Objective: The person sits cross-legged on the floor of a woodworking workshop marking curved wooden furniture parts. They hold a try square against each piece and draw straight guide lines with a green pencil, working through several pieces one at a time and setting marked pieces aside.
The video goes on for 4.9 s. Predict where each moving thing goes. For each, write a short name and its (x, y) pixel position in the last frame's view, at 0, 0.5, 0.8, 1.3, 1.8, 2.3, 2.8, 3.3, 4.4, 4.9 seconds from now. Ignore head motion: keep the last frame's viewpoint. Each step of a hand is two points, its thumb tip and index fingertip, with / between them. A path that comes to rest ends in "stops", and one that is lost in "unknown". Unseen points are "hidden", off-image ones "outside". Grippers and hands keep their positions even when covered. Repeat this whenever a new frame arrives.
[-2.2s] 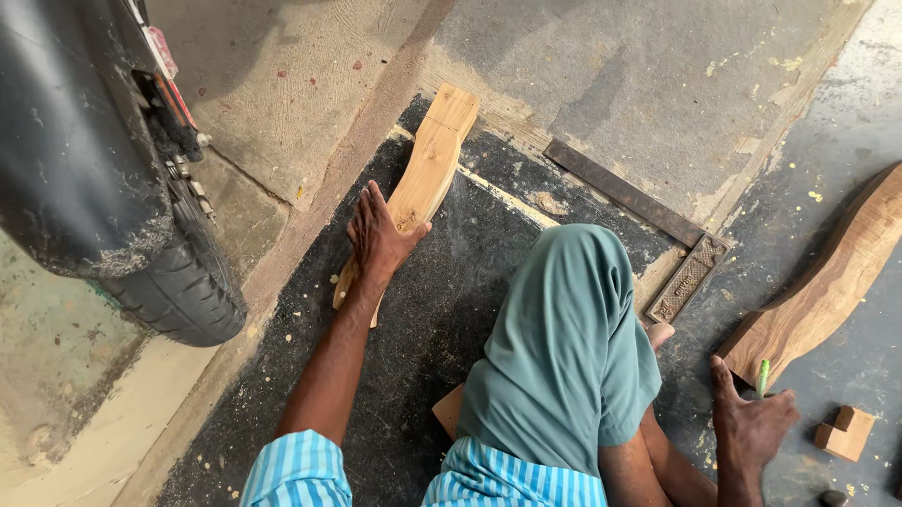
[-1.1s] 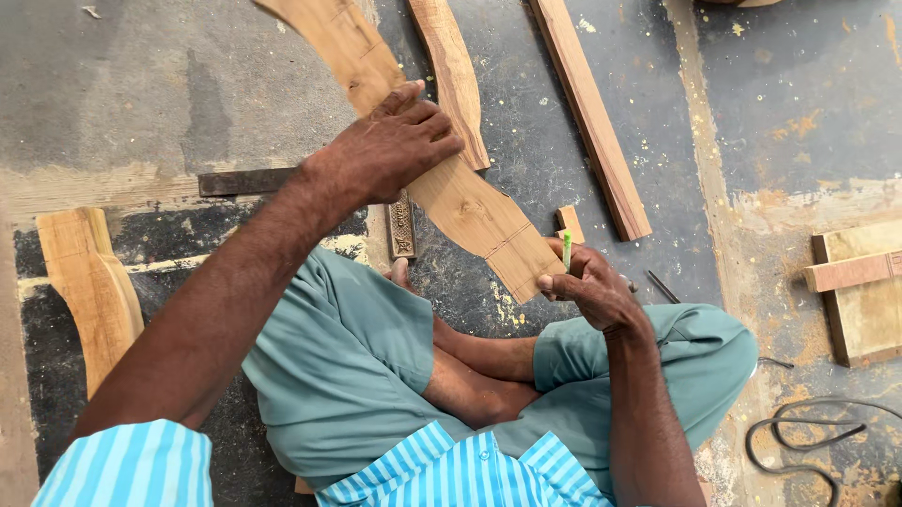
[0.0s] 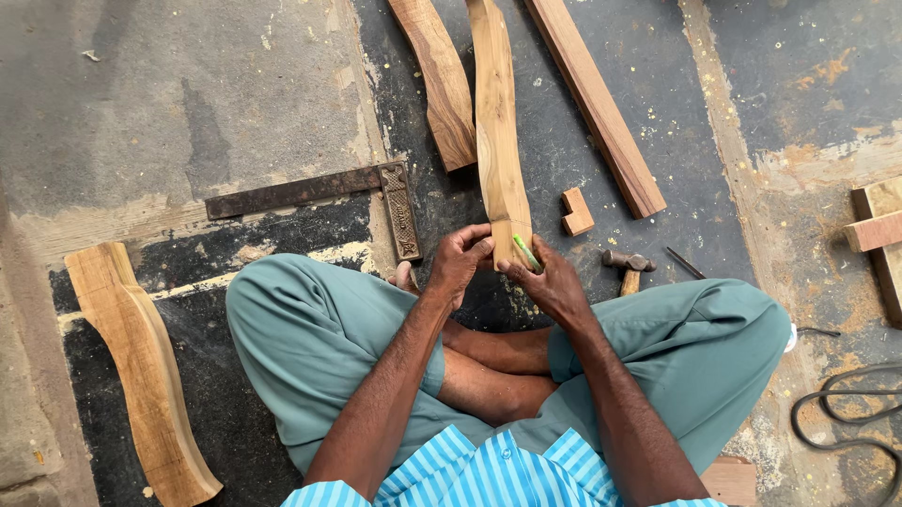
green pencil: (526, 252) (540, 241) (535, 227) (632, 216) (552, 229) (534, 237) (531, 239) (539, 237) (559, 227) (572, 215)
metal try square with ornate handle: (351, 182) (351, 182) (351, 182) (347, 183) (454, 161) (505, 187) (506, 182) stops
pale curved wooden furniture leg: (496, 130) (517, 131) (503, 125) (523, 132) stops
left hand: (489, 239)/(494, 229) (501, 249)/(493, 232) (490, 250)/(479, 241) (414, 214)/(371, 201) (474, 261)/(471, 216) (483, 280)/(511, 236) (481, 278)/(513, 236) (479, 278)/(510, 236) (482, 278)/(514, 236) (486, 271)/(520, 231)
right hand: (505, 267)/(528, 247) (526, 257)/(531, 234) (526, 242)/(528, 222) (605, 225)/(607, 218) (544, 236)/(536, 245) (517, 257)/(522, 234) (517, 255)/(520, 233) (518, 252)/(524, 243) (544, 239)/(536, 247) (552, 217)/(555, 222)

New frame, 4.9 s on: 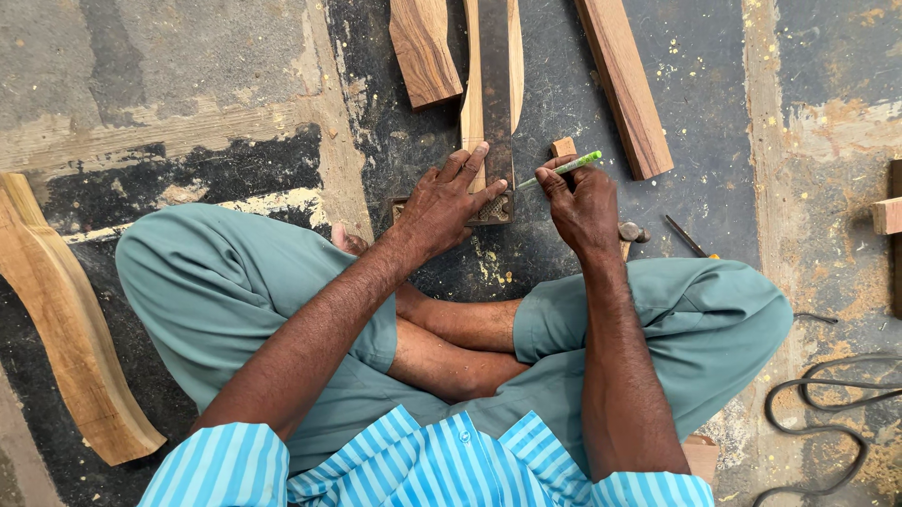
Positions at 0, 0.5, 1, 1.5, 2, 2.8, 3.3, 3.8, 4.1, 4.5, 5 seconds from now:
green pencil: (562, 169) (547, 128) (546, 160) (597, 130) (596, 150) (576, 177) (567, 182) (565, 183) (564, 182) (564, 181) (583, 177)
metal try square with ornate handle: (496, 127) (496, 126) (496, 123) (495, 114) (270, 67) (263, 77) stops
left hand: (462, 225)/(502, 184) (461, 220)/(504, 185) (459, 222)/(503, 184) (467, 221)/(502, 186) (321, 139)/(288, 88) (470, 190)/(437, 167) (473, 192)/(458, 171) stops
right hand: (539, 170)/(543, 176) (526, 134)/(534, 137) (527, 168)/(531, 170) (580, 126)/(571, 137) (572, 175)/(567, 167) (541, 174)/(536, 169) (531, 181)/(529, 172) (529, 181)/(527, 173) (532, 183)/(529, 174) (531, 181)/(529, 173) (544, 174)/(541, 167)

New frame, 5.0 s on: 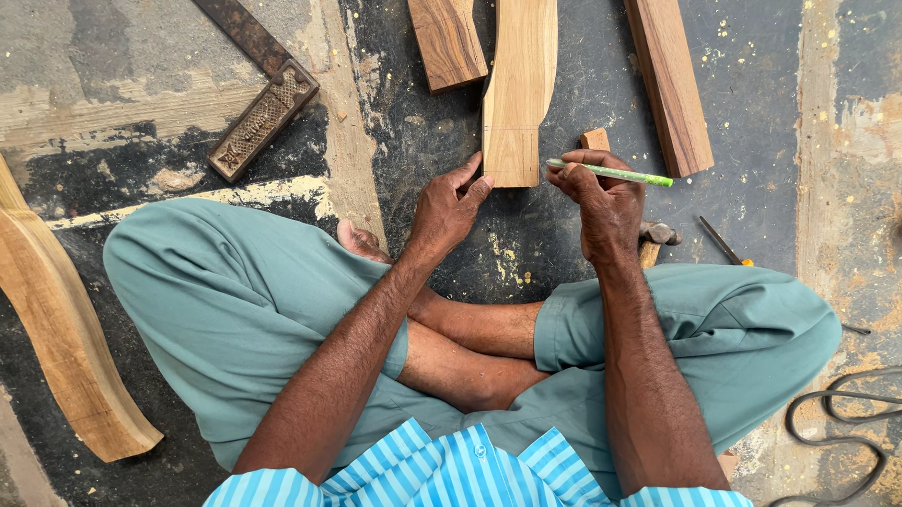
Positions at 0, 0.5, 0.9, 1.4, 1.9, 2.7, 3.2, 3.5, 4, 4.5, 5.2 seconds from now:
green pencil: (612, 172) (587, 181) (582, 179) (580, 178) (579, 178) (511, 211) (531, 217) (527, 217) (528, 216) (526, 212) (557, 208)
metal try square with ornate handle: (265, 51) (265, 51) (265, 51) (265, 51) (265, 51) (368, 70) (441, 101) stops
left hand: (490, 181)/(473, 158) (490, 182)/(474, 156) (491, 181)/(474, 156) (491, 180)/(474, 156) (492, 183)/(478, 159) (438, 123)/(401, 121) (491, 146)/(467, 138) (489, 145)/(465, 129) stops
right hand: (569, 167)/(566, 158) (551, 180)/(547, 168) (549, 177)/(546, 165) (545, 179)/(545, 168) (545, 180)/(546, 169) (481, 213)/(476, 208) (490, 212)/(482, 200) (488, 212)/(490, 194) (490, 210)/(490, 191) (492, 208)/(492, 192) (563, 184)/(541, 194)

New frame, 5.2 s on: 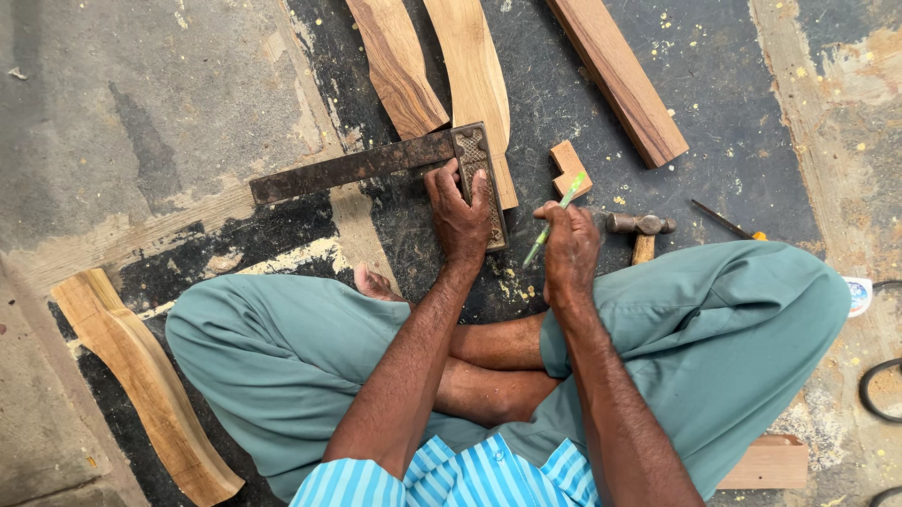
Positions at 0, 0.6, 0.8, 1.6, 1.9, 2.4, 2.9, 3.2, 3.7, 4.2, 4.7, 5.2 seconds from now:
green pencil: (554, 220) (541, 180) (531, 155) (522, 133) (537, 146) (534, 167) (531, 172) (539, 209) (576, 180) (531, 216) (539, 215) (538, 214)
right hand: (553, 196)/(537, 209) (527, 181)/(527, 181) (517, 159)/(520, 161) (508, 139)/(511, 140) (522, 151)/(520, 150) (519, 169)/(520, 157) (517, 177)/(517, 162) (523, 212)/(522, 199) (560, 168)/(547, 180) (502, 228)/(498, 219) (509, 225)/(506, 216) (512, 227)/(512, 214)

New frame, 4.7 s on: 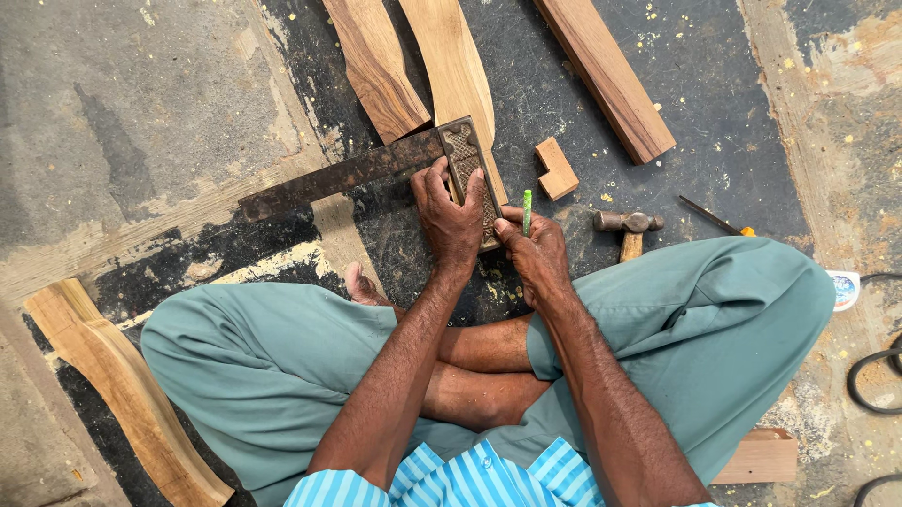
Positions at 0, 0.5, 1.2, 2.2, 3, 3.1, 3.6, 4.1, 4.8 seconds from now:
green pencil: (527, 213) (526, 211) (528, 212) (525, 211) (526, 210) (527, 210) (564, 190) (533, 159) (544, 189)
right hand: (496, 224)/(493, 214) (500, 225)/(500, 212) (503, 222)/(501, 210) (500, 221)/(498, 211) (500, 219)/(496, 209) (501, 220)/(498, 210) (545, 186)/(535, 204) (519, 160)/(516, 148) (530, 192)/(525, 182)

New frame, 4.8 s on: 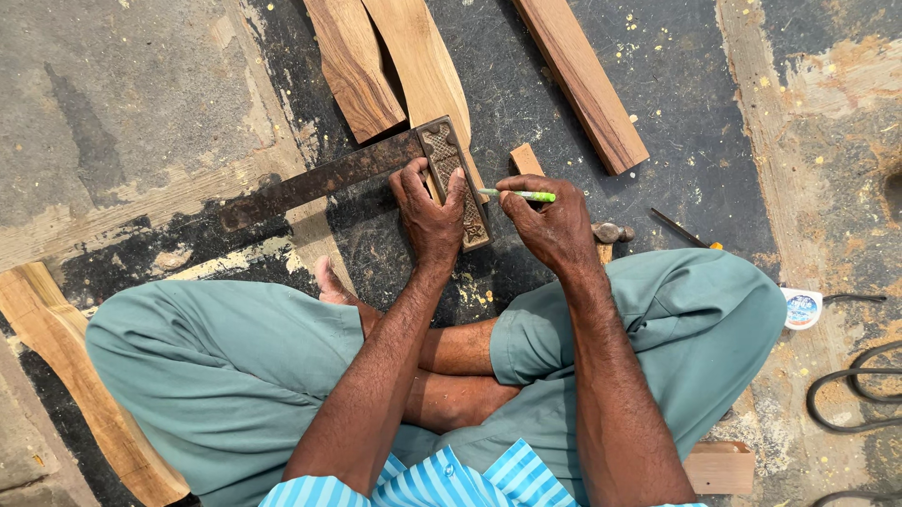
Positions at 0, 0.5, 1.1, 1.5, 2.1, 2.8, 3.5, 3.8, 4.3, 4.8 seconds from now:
green pencil: (520, 194) (510, 172) (493, 121) (516, 190) (513, 206) (560, 166) (548, 178) (502, 219) (497, 211) (495, 211)
metal try square with ornate handle: (388, 155) (389, 153) (386, 154) (388, 155) (390, 153) (287, 183) (298, 178) (378, 158) (383, 152) (380, 150)
left hand: (460, 174)/(424, 162) (460, 174)/(425, 162) (460, 174)/(425, 162) (463, 173)/(430, 162) (464, 173)/(430, 161) (372, 203)/(326, 193) (381, 199)/(346, 196) (455, 177)/(429, 177) (462, 178)/(438, 144) (451, 175)/(435, 142)
right hand: (505, 197)/(501, 186) (493, 174)/(490, 175) (478, 129)/(481, 131) (497, 193)/(495, 185) (501, 210)/(495, 193) (541, 182)/(539, 192) (527, 195)/(522, 206) (470, 233)/(462, 225) (468, 224)/(468, 207) (465, 224)/(467, 206)

